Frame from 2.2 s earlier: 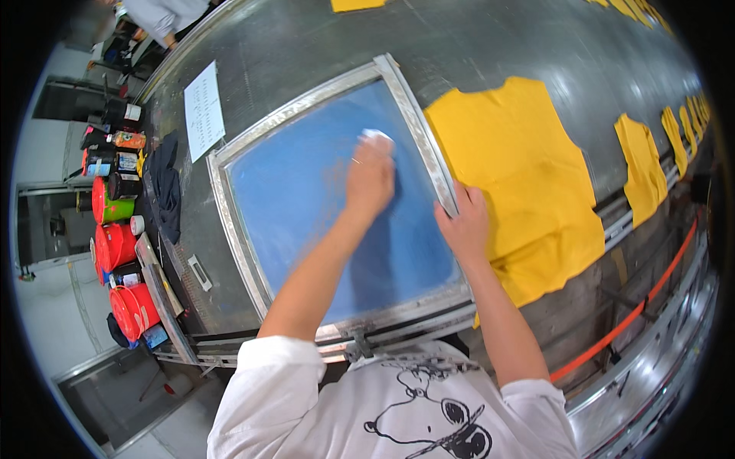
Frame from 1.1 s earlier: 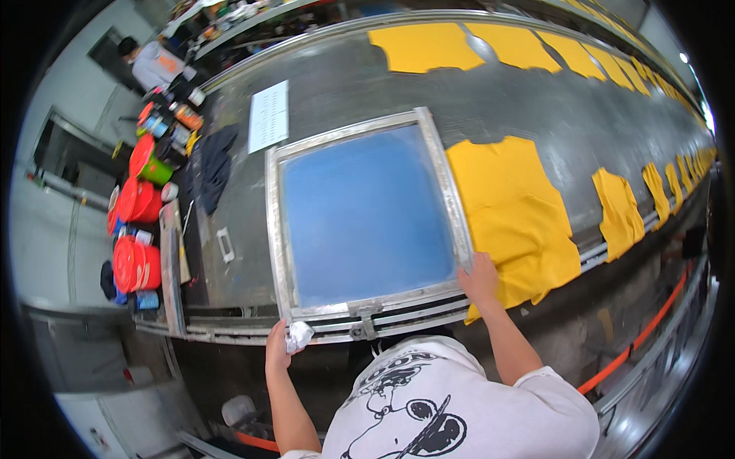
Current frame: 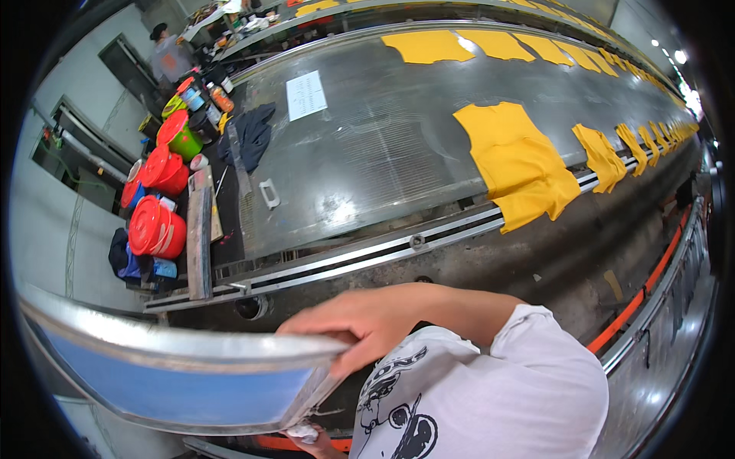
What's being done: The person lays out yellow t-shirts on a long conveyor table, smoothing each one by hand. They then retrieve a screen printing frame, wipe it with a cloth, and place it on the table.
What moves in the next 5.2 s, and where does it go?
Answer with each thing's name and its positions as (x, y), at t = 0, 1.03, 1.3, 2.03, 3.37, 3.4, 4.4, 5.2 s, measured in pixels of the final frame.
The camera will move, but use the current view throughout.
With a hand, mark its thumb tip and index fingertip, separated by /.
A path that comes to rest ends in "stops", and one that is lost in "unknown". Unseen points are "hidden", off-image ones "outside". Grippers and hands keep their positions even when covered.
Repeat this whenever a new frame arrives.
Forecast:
metal screen printing frame with blue mesh: (184, 376) (212, 365) (222, 350) (164, 331) (142, 211) (143, 206) (171, 122) (188, 98)
small white wiping cloth: (303, 433) (313, 411) (291, 408) (185, 398) (130, 258) (130, 259) (163, 114) (206, 57)
left hand: (286, 430)/(284, 419) (309, 410)/(312, 409) (287, 407)/(290, 405) (184, 400)/(185, 401) (128, 258)/(130, 257) (128, 258)/(130, 257) (159, 117)/(161, 117) (203, 59)/(205, 59)
right hand: (341, 371)/(281, 337) (247, 350)/(228, 352) (244, 339)/(234, 341) (177, 340)/(172, 332) (139, 221)/(145, 212) (140, 217)/(146, 209) (165, 129)/(172, 124) (172, 105)/(179, 103)

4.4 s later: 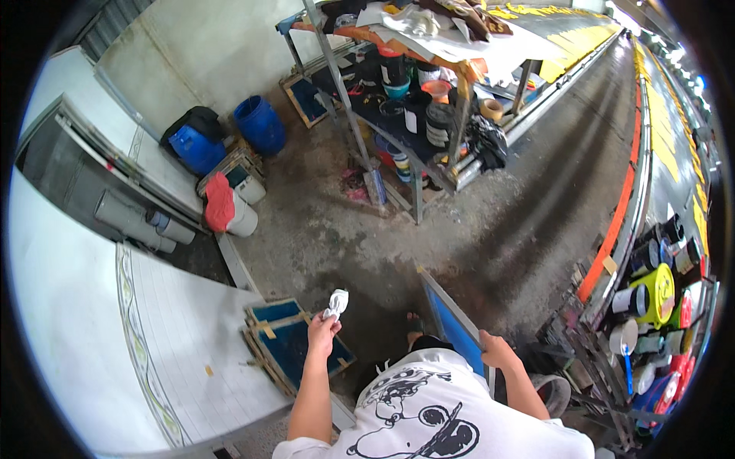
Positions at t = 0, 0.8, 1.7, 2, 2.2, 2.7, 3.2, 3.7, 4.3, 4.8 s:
metal screen printing frame with blue mesh: (455, 328) (398, 224) (326, 130) (281, 112) (257, 96) (259, 71) (267, 43) (285, 24) (345, 21) (368, 24)
small white wiping cloth: (336, 304) (384, 123) hidden hidden hidden hidden hidden hidden hidden hidden
left hand: (333, 316)/(330, 311) (378, 126)/(379, 127) (286, 175)/(289, 178) (261, 179)/(265, 183) (259, 161)/(263, 165) (274, 125)/(277, 122) (274, 101)/(275, 101) (291, 53)/(291, 54) (324, 31)/(321, 31) (313, 30)/(308, 30)
right hand: (485, 354)/(481, 332) (429, 284)/(435, 269) (354, 173)/(359, 166) (310, 136)/(311, 132) (290, 115)/(291, 112) (278, 83)/(281, 79) (284, 44)/(289, 42) (286, 44)/(297, 39) (342, 47)/(348, 47) (362, 48)/(368, 50)

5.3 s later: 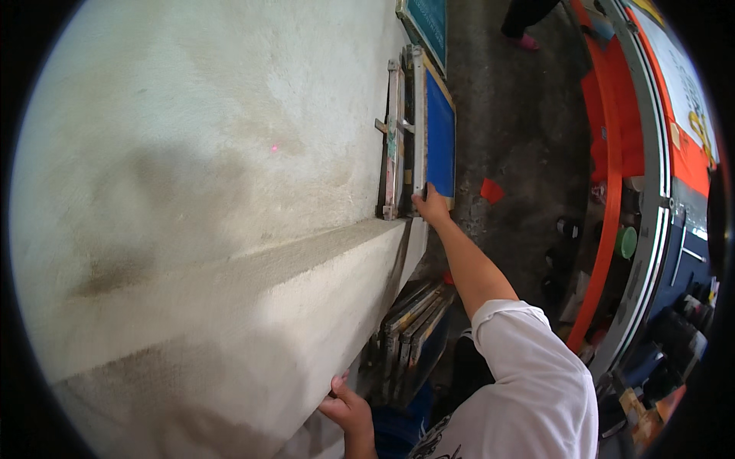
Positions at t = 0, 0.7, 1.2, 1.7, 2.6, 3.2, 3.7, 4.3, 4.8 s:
metal screen printing frame with blue mesh: (434, 135) (460, 240) stops
left hand: (334, 378)/(311, 375) (391, 440)/(390, 420) outside/(475, 456) unknown
right hand: (414, 197)/(428, 184) (450, 356)/(443, 361) outside outside outside unknown

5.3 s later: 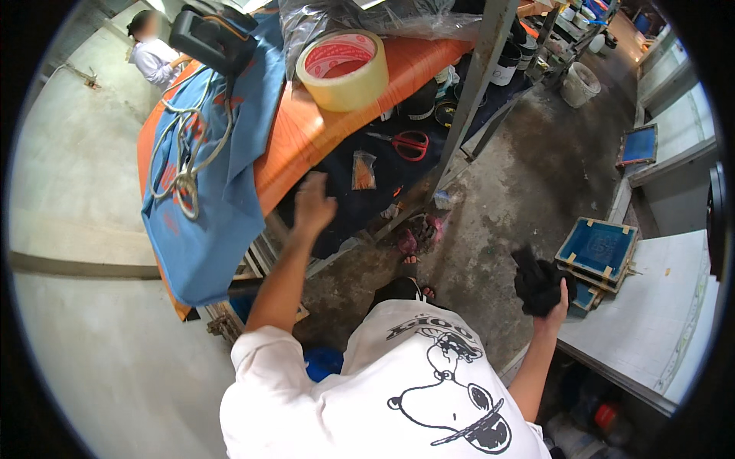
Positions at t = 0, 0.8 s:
left hand: (332, 203)/(324, 178) (309, 196)/(292, 174)

